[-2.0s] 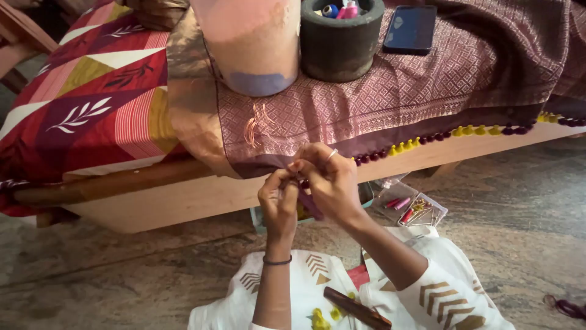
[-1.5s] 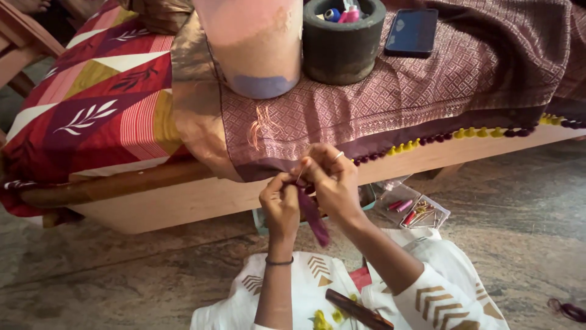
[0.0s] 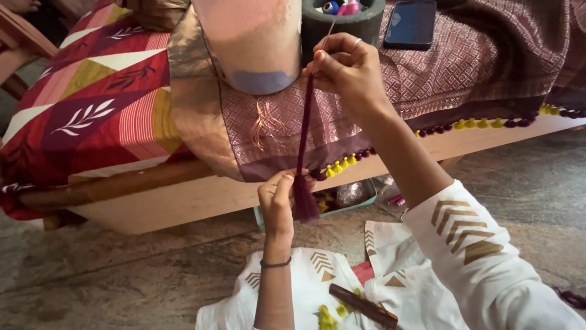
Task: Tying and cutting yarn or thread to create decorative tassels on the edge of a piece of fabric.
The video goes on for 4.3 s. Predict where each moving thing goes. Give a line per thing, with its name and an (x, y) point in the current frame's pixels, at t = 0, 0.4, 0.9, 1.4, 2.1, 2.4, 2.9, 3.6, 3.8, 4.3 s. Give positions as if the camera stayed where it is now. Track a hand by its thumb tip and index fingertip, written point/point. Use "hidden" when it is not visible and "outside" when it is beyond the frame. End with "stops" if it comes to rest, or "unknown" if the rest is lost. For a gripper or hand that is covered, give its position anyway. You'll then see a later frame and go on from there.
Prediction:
maroon thread bundle: (302, 156) (301, 156) (301, 129) (296, 114) (291, 219) (289, 220) (291, 193) (293, 192) (291, 193) (291, 205)
left hand: (289, 174)/(305, 173) (280, 173)/(301, 173) (284, 178)/(301, 172) (292, 184)/(296, 178) (284, 191)/(273, 198) (281, 191)/(272, 204) (285, 183)/(291, 190) (286, 191)/(285, 177) (287, 181)/(290, 187) (287, 181)/(290, 187)
right hand: (317, 50)/(317, 50) (323, 46)/(322, 47) (319, 13)/(315, 21) (313, 19)/(315, 24) (296, 270)/(296, 270) (294, 177)/(287, 190) (289, 194)/(282, 191) (289, 190)/(284, 192) (289, 194)/(283, 202) (341, 273)/(337, 255)

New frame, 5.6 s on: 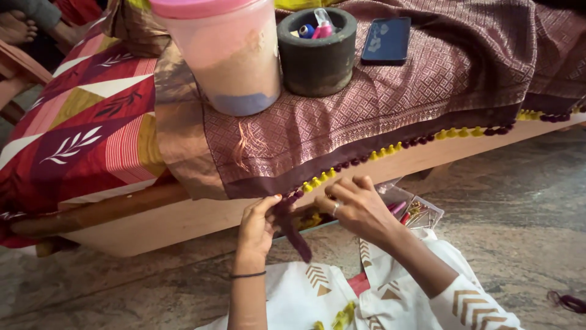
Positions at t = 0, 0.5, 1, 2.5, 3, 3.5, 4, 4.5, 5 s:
maroon thread bundle: (293, 234) (280, 213) (299, 233) (291, 229) (291, 229) (292, 226) (290, 234) (286, 219) (284, 232)
brown comb: (316, 208) (316, 223) (330, 216) (365, 323) stops
thin copper thread strand: hidden hidden hidden hidden hidden hidden hidden (241, 142) (263, 131)
left hand: (275, 199)/(282, 199) (273, 197)/(280, 198) (284, 197)/(286, 212) (278, 212)/(280, 197) (281, 200)/(288, 204) (279, 212)/(276, 200) (278, 204)/(286, 204) (279, 201)/(284, 194) (277, 204)/(283, 198)
right hand: (333, 212)/(318, 200) (336, 228)/(330, 219) (328, 210)/(314, 208) (282, 196)/(278, 204) (286, 210)/(280, 219) (279, 197)/(280, 210) (284, 211)/(278, 221) (252, 153)/(235, 128) (276, 125)/(267, 108)

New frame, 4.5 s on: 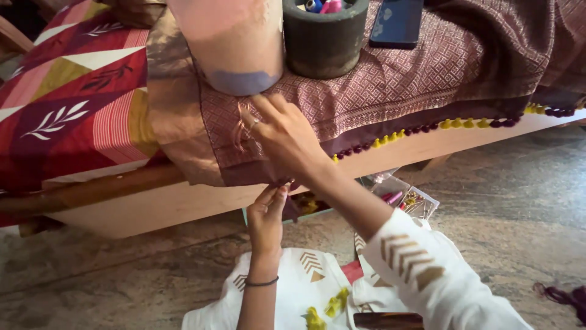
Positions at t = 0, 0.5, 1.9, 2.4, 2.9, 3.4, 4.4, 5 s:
maroon thread bundle: (291, 207) (289, 220) (291, 211) (292, 212) (289, 213) (292, 209) (291, 209) (291, 218)
thin copper thread strand: (249, 124) (271, 114) hidden hidden hidden (405, 298) hidden (281, 186)
right hand: (260, 137)/(243, 108) (285, 108)/(276, 89) unknown

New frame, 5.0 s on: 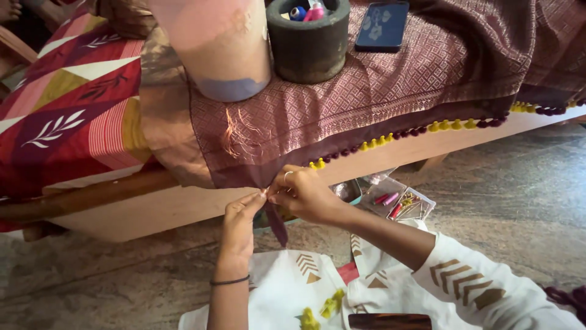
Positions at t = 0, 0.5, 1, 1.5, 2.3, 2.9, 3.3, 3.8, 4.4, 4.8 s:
maroon thread bundle: (277, 224) (276, 218) (276, 212) (276, 222) (273, 220) (277, 220) (279, 224) (276, 221) (272, 223) (271, 223)
left hand: (263, 195)/(272, 192) (263, 196)/(270, 193) (266, 198)/(264, 194) (263, 199)/(265, 197) (258, 198)/(261, 196) (261, 199)/(257, 196) (262, 199)/(260, 197) (258, 199)/(264, 194) (261, 197)/(264, 196) (259, 198)/(258, 194)
right hand: (273, 198)/(273, 194) (279, 188)/(276, 187) (238, 195)/(242, 191) (271, 196)/(265, 189) (276, 200)/(275, 195) (243, 190)/(246, 187) (262, 200)/(251, 193) (273, 200)/(263, 193) (279, 198)/(271, 191) (240, 183)/(247, 181)

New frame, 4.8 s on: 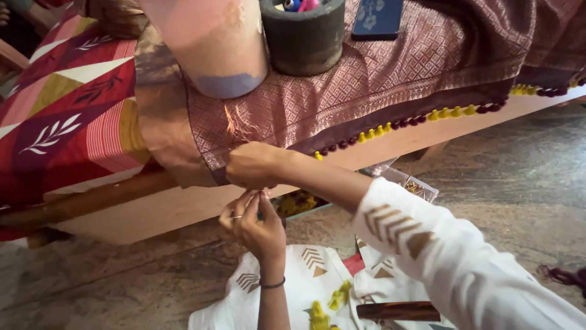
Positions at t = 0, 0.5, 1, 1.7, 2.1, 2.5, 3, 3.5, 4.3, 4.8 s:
maroon thread bundle: (275, 222) (273, 220) (265, 209) (271, 211) (275, 212) (275, 216) (272, 206) (272, 217) (266, 209) (262, 203)
left hand: (263, 196)/(261, 192) (261, 197)/(266, 194) (261, 196)/(260, 195) (272, 195)/(265, 192) (272, 191)/(273, 196) (274, 193)/(269, 192) (259, 195)/(260, 186) (266, 191)/(265, 187) (258, 187)/(261, 189) (262, 191)/(269, 192)
right hand: (242, 183)/(249, 180) (269, 199)/(266, 194) (269, 197)/(265, 195) (279, 203)/(271, 197) (279, 184)/(279, 182) (280, 185)/(277, 188) (281, 180)/(278, 183) (278, 189)/(278, 185) (277, 193)/(279, 192) (273, 197)/(274, 197)

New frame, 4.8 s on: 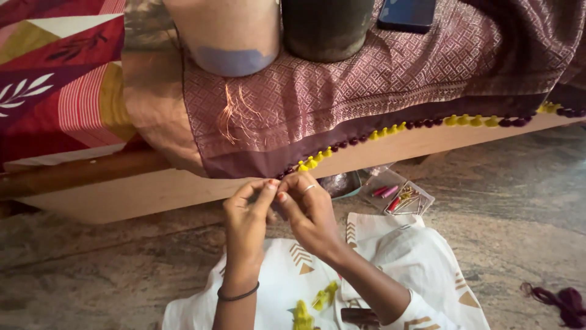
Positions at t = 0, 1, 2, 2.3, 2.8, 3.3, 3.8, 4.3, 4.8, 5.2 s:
maroon thread bundle: (279, 204) (284, 203) (299, 202) (303, 215) (298, 200) stops
thin copper thread strand: (277, 188) (271, 181) (288, 175) (291, 171) (288, 170) (280, 181) (274, 191) (277, 180) stops
black-handled scissors: hidden hidden hidden hidden hidden hidden hidden outside (403, 301) (363, 246)
left hand: (270, 184)/(277, 186) (266, 182)/(263, 182) (278, 177)/(286, 192) (286, 173)/(286, 183) (254, 185)/(259, 195) (268, 177)/(268, 182) (271, 193)/(272, 192) (271, 182)/(274, 185) (267, 184)/(271, 185) (267, 186)/(269, 187)
right hand: (282, 192)/(283, 192) (278, 179)/(282, 176) (300, 162)/(300, 162) (296, 164)/(297, 167) (311, 165)/(310, 167) (293, 191)/(292, 191) (276, 202)/(276, 203) outside outside/(411, 317) (390, 274)/(396, 279)

